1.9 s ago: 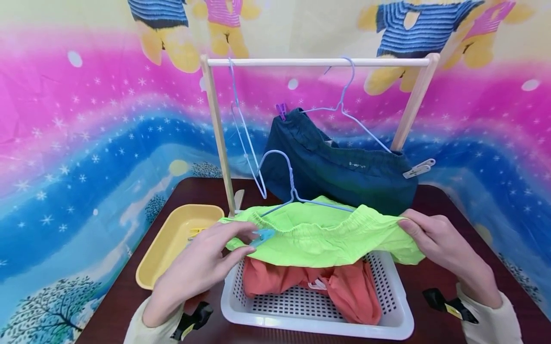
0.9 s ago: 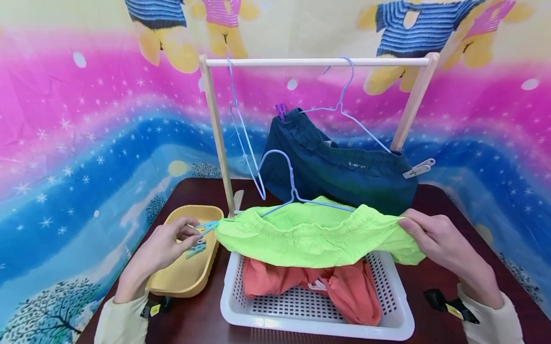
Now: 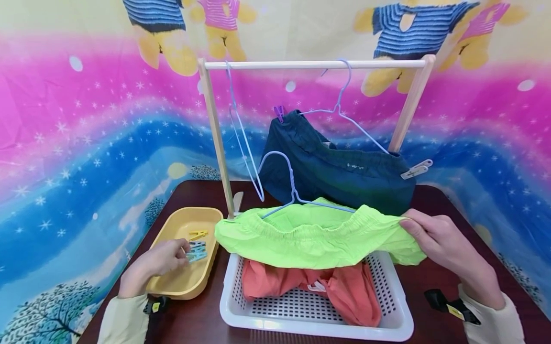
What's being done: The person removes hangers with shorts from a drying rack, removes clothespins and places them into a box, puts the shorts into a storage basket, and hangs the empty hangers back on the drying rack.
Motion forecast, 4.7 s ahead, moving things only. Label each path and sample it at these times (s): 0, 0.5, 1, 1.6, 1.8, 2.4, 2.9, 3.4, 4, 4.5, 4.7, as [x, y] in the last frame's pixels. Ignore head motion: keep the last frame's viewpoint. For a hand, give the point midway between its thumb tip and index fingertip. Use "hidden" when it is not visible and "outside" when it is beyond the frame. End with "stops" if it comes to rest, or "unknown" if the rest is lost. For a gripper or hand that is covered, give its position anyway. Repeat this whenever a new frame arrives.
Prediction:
blue wire hanger: [294, 199] [294, 199] [295, 197] [296, 197] [296, 196] [295, 197] [290, 201] [285, 208] [268, 206] [254, 205] [249, 203]
left hand: [191, 260] [190, 251] [209, 237] [246, 224] [255, 223] [265, 223] [278, 220] [283, 223] [268, 220] [255, 218] [249, 216]
right hand: [405, 229] [405, 229] [407, 225] [408, 224] [409, 224] [407, 223] [404, 226] [398, 228] [414, 220] [422, 218] [420, 218]

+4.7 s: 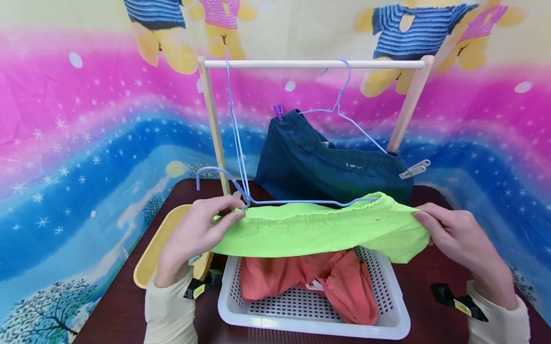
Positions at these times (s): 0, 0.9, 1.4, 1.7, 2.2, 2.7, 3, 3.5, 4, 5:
neon green shorts: [319, 230] [318, 239] [323, 257] [322, 257] [322, 258] [320, 259] [320, 260] [315, 260] [312, 262] [305, 264]
blue wire hanger: [248, 202] [264, 201] [280, 208] [285, 209] [292, 207] [315, 199] [329, 195] [364, 188] [385, 170] [360, 170]
left hand: [248, 215] [262, 215] [275, 224] [280, 225] [283, 227] [282, 229] [279, 228] [264, 224] [254, 229] [220, 170]
right hand: [418, 218] [409, 232] [420, 224] [407, 228] [409, 231] [439, 225] [463, 221] [511, 222] [534, 221] [517, 205]

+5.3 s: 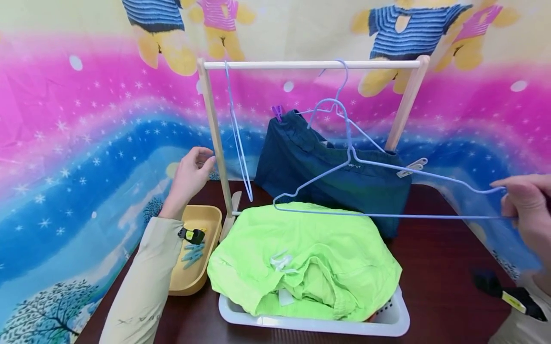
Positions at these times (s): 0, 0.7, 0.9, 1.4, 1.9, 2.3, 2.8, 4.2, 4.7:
blue wire hanger: [348, 157] [323, 127] [314, 118] [306, 98] [298, 90] [285, 107] [288, 110] [282, 110] [282, 110]
left hand: [216, 155] [217, 139] [218, 138] [220, 141] [221, 142] [219, 141] [219, 143] [233, 206] [244, 223]

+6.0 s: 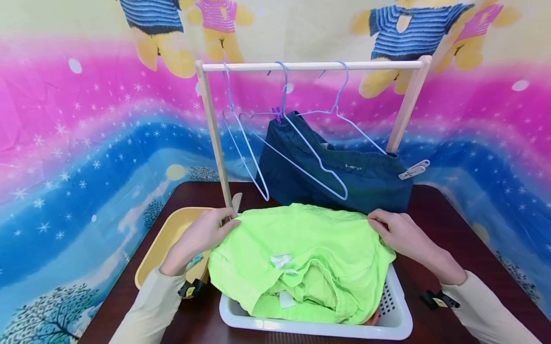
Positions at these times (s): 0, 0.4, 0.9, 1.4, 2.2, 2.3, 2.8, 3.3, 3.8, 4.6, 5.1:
neon green shorts: [303, 262] [302, 262] [304, 262] [307, 268] [308, 274] stops
left hand: [242, 226] [255, 226] [276, 245] [280, 268] [277, 256] [274, 253] [261, 238] [231, 195] [215, 163] [212, 149] [218, 148]
right hand: [370, 224] [362, 222] [359, 236] [368, 257] [358, 251] [354, 249] [353, 241] [392, 208] [422, 180] [423, 170] [408, 176]

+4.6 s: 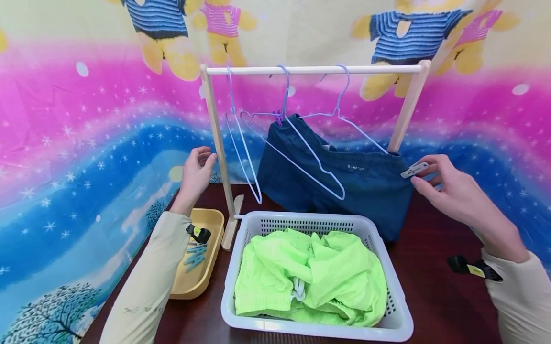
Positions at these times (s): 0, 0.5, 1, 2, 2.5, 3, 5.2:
blue wire hanger: [337, 113] [337, 113] [334, 112] [345, 95] [356, 99] [369, 120] [290, 204]
dark teal shorts: [337, 179] [337, 179] [336, 177] [366, 177] [387, 181] [405, 199] [342, 222]
purple clothespin: [280, 118] [280, 118] [279, 119] [291, 113] [293, 118] [294, 138] [229, 222]
white clothespin: [415, 170] [414, 168] [414, 166] [461, 140] [509, 142] [534, 168] [448, 194]
left hand: [214, 151] [220, 150] [223, 150] [223, 151] [223, 151] [223, 151] [237, 230]
right hand: [424, 172] [409, 178] [408, 182] [448, 159] [486, 159] [521, 169] [432, 205]

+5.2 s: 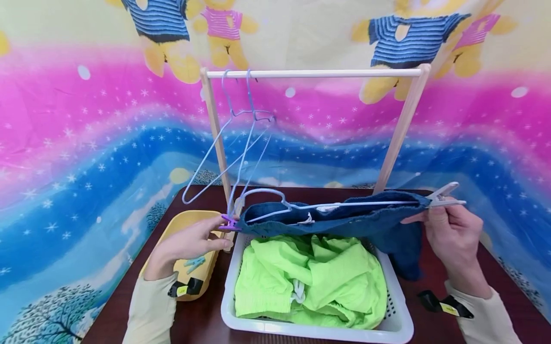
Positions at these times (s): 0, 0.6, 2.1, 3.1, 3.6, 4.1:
blue wire hanger: [288, 205] [291, 197] [300, 187] [298, 186] [294, 209] [294, 207]
dark teal shorts: [340, 223] [320, 225] [313, 233] [313, 231] [315, 240] [315, 239]
purple clothespin: [229, 224] [216, 227] [225, 225] [219, 224] [196, 221] [171, 210]
white clothespin: [444, 196] [419, 192] [413, 200] stops
left hand: [236, 231] [222, 243] [224, 231] [220, 224] [198, 228] [170, 217]
right hand: [430, 207] [411, 208] [410, 219] stops

